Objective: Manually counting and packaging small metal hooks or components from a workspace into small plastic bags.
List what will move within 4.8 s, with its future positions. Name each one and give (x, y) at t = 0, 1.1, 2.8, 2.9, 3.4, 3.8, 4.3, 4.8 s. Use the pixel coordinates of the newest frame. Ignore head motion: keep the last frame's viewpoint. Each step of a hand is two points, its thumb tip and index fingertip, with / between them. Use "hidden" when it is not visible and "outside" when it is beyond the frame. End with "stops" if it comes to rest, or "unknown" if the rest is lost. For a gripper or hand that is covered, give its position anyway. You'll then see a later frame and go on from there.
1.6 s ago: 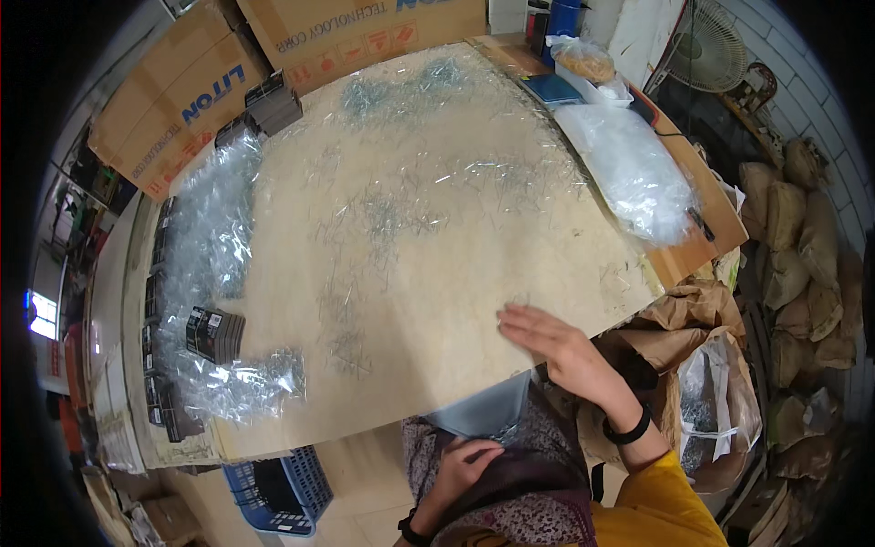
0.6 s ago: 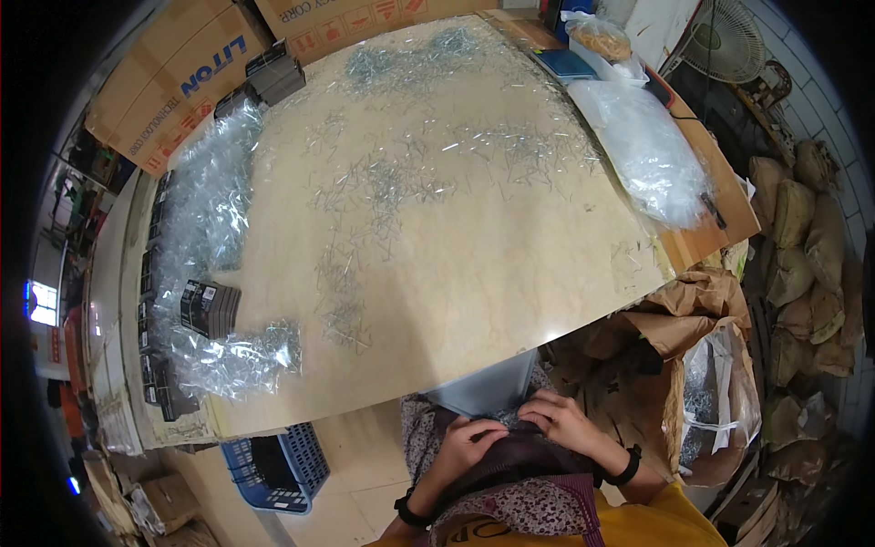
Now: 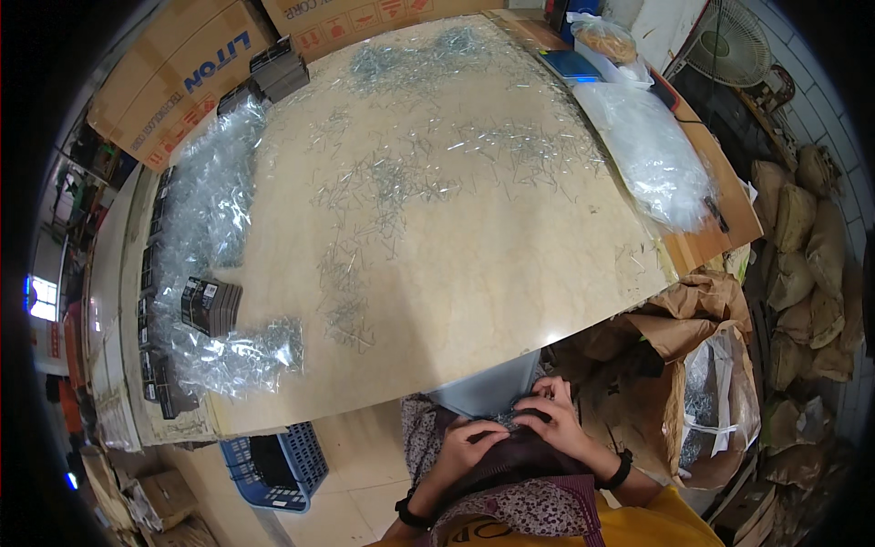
small clear plastic bag: (509, 424) (511, 435) (468, 343) (467, 345) (271, 354) (271, 344) (284, 342) (284, 342)
bunch of small metal hooks: (383, 183) (383, 183) (383, 183) (383, 183) (385, 203) (456, 250) (474, 271) (474, 271)
left hand: (503, 437)/(504, 433) (500, 449)/(503, 443) (389, 359)/(389, 324) (394, 354)/(389, 320) (293, 350)/(280, 351) (289, 345)/(260, 346) (351, 340)/(322, 320) (439, 364)/(414, 331)
right hand: (519, 420)/(519, 405) (528, 436)/(521, 432) (487, 319)/(489, 318) (485, 319)/(485, 318) (384, 267)/(370, 234) (495, 268)/(463, 245) (666, 239)/(669, 222) (666, 251)/(665, 252)

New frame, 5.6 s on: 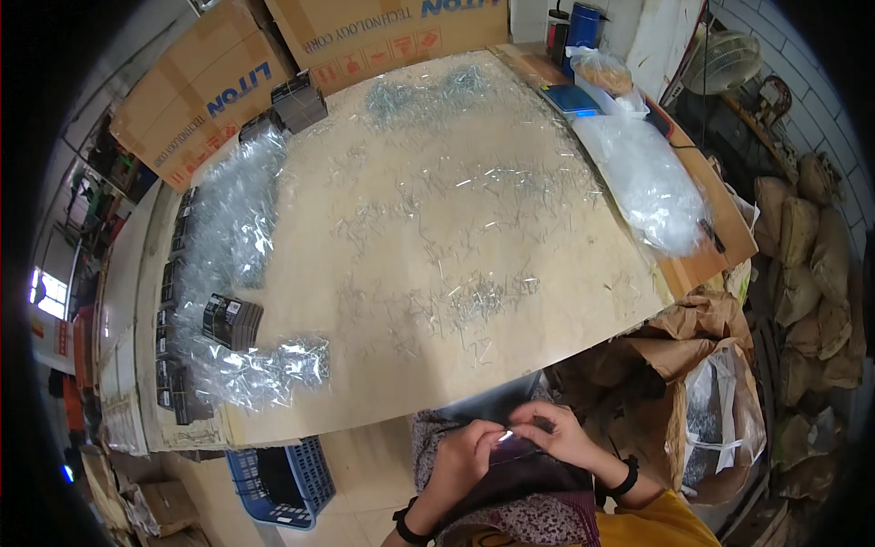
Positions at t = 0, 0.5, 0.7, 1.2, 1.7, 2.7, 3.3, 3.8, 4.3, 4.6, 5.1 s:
bunch of small metal hooks: (479, 299) (479, 299) (479, 299) (482, 298) (507, 339) hidden (516, 429) hidden hidden hidden hidden
left hand: (490, 431)/(493, 425) (498, 459)/(485, 458) (484, 443)/(488, 436) (504, 447)/(503, 439) (503, 441)/(504, 435) (508, 452)/(506, 447) (510, 454)/(506, 449) (508, 456)/(505, 450) (508, 449)/(505, 443) stops
right hand: (518, 424)/(514, 409) (521, 442)/(529, 435) (518, 427)/(526, 419) (460, 354)/(453, 313) (557, 283)/(532, 254) (432, 407)/(419, 364) (542, 426)/(528, 414) (538, 423)/(524, 415) (426, 399)/(409, 362) (509, 384)/(475, 366) (515, 365)/(500, 339)

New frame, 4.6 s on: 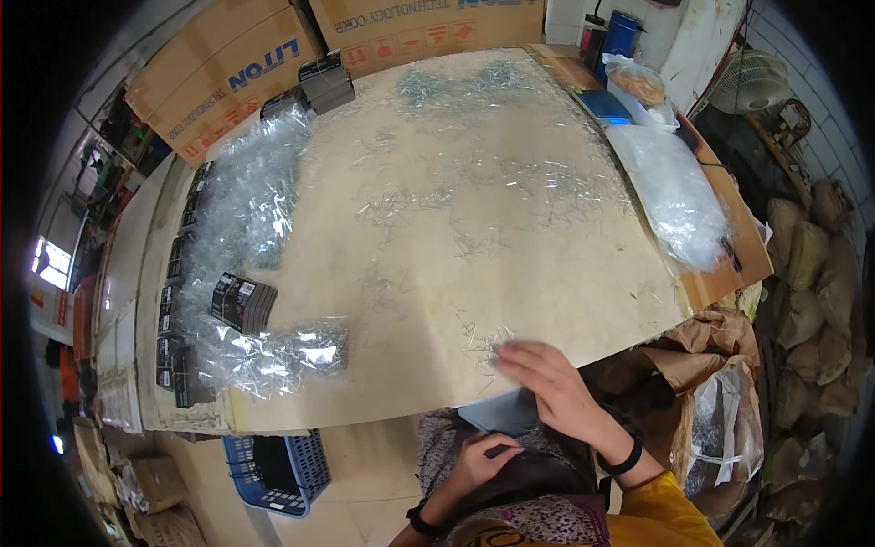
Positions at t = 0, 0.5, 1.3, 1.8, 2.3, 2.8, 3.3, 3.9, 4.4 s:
small clear plastic bag: (530, 443) (531, 443) (528, 446) (526, 444) (521, 450) (514, 446) (492, 408) (321, 342) (327, 340)
bunch of small metal hooks: (550, 178) (550, 178) (550, 178) (550, 178) (550, 178) (550, 178) (550, 178) (566, 236) (563, 244)
left hand: (520, 450)/(516, 444) (518, 449)/(514, 443) (519, 458)/(514, 451) (518, 454)/(515, 450) (514, 473)/(516, 461) (509, 456)/(499, 430) (477, 420)/(468, 401) (326, 342)/(304, 338) (324, 357)/(302, 347)
right hand: (531, 385)/(500, 366) (538, 366)/(526, 339) (556, 414)/(521, 406) (540, 444)/(539, 430) (545, 459)/(530, 453) (529, 451)/(521, 437) (527, 396)/(513, 369) (557, 282)/(553, 237) (683, 268)/(687, 264)

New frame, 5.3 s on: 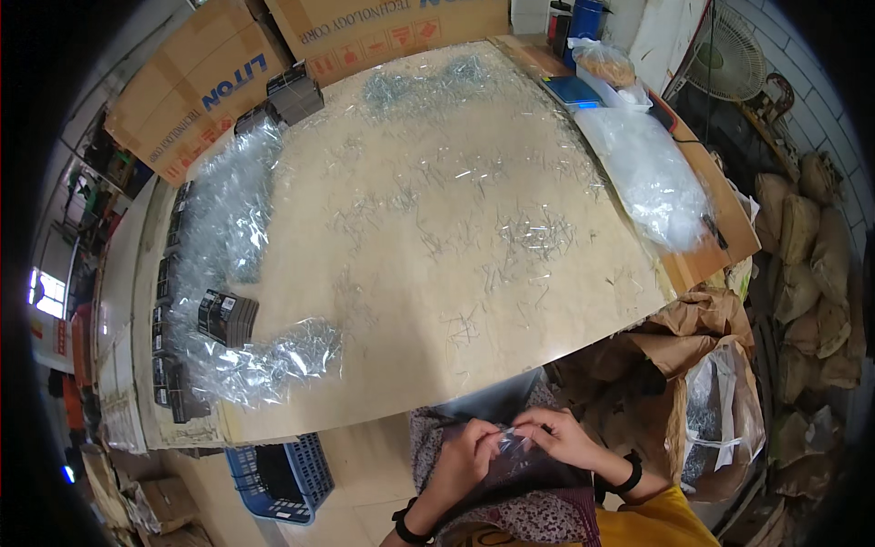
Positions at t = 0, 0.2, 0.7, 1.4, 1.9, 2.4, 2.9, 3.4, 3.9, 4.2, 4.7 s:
bunch of small metal hooks: (536, 235) (536, 235) (536, 235) (536, 235) (519, 245) (483, 339) (481, 375) hidden hidden hidden hidden
left hand: (496, 437)/(492, 434) (495, 444)/(489, 444) (497, 455)/(489, 454) (492, 445)/(490, 437) (491, 446)/(494, 441) (502, 444)/(498, 438) (506, 451)/(499, 441) (508, 454)/(503, 444) (504, 445)/(500, 440) (506, 447)/(504, 442) (503, 452)/(502, 449)
right hand: (521, 432)/(518, 431) (522, 439)/(522, 442) (519, 448)/(515, 445) (525, 407)/(543, 395) (479, 283)/(479, 236) (506, 334)/(470, 319) (440, 390)/(435, 352) (460, 415)/(453, 387) (390, 369)/(376, 327) (473, 396)/(458, 358) (532, 426)/(526, 414)

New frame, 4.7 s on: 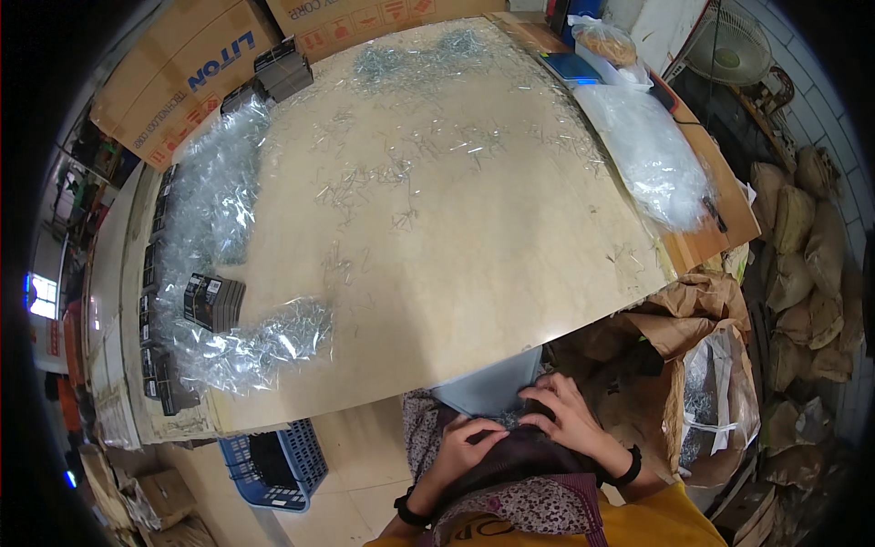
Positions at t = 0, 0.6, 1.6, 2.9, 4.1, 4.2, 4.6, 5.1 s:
small clear plastic bag: (513, 421) hidden (503, 420) (482, 400) (469, 383) (468, 381) (471, 388) (472, 389)
left hand: (502, 434)/(501, 431) (498, 425)/(495, 417) (501, 433)/(498, 428) (488, 414)/(487, 378) (491, 395)/(473, 360) (492, 393)/(472, 357) (494, 398)/(480, 358) (486, 402)/(465, 353)
right hand: (531, 407)/(525, 395) (434, 386)/(418, 360) (514, 427)/(505, 415) (494, 404)/(475, 382) (492, 394)/(486, 390) (492, 394)/(486, 390) (483, 385)/(483, 363) (482, 409)/(483, 378)

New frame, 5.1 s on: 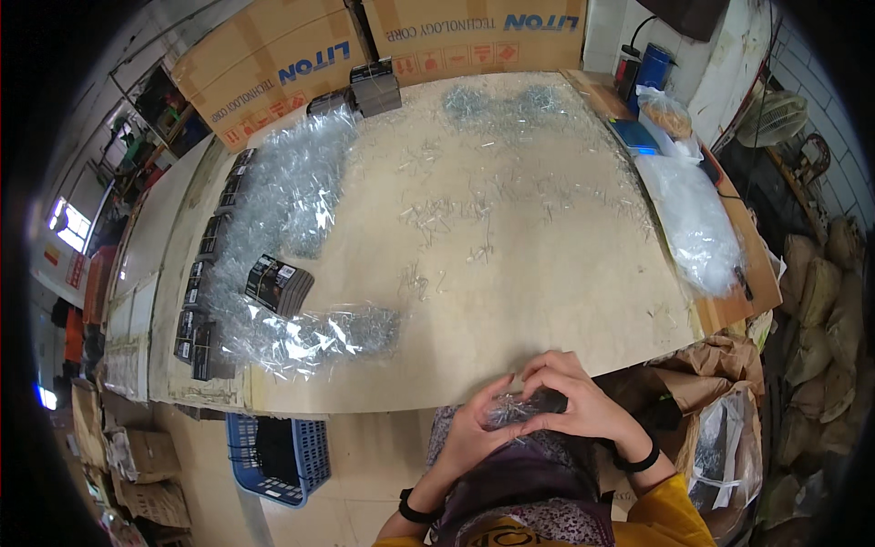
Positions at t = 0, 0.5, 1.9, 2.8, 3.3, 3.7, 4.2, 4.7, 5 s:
small clear plastic bag: (514, 410) (499, 415) (536, 358) (513, 357) (514, 366) (358, 328) (367, 334) (378, 331) (378, 331)
small clear plastic bag: hidden hidden hidden hidden hidden hidden (700, 294) (540, 432) (532, 442)
left hand: (522, 425)/(510, 380) (515, 421)/(504, 390) (449, 383)/(460, 358) (519, 364)/(511, 337) (503, 362)/(498, 348) (353, 335)/(337, 331) (370, 344)/(347, 334) (522, 432)/(523, 419) (518, 440)/(520, 442)
right hand: (523, 427)/(529, 400) (520, 423)/(521, 412) (546, 357)/(556, 353) (538, 360)/(542, 339) (524, 357)/(523, 350) (673, 305)/(673, 292) (705, 297)/(707, 299) (551, 432)/(549, 425) (544, 437)/(540, 430)

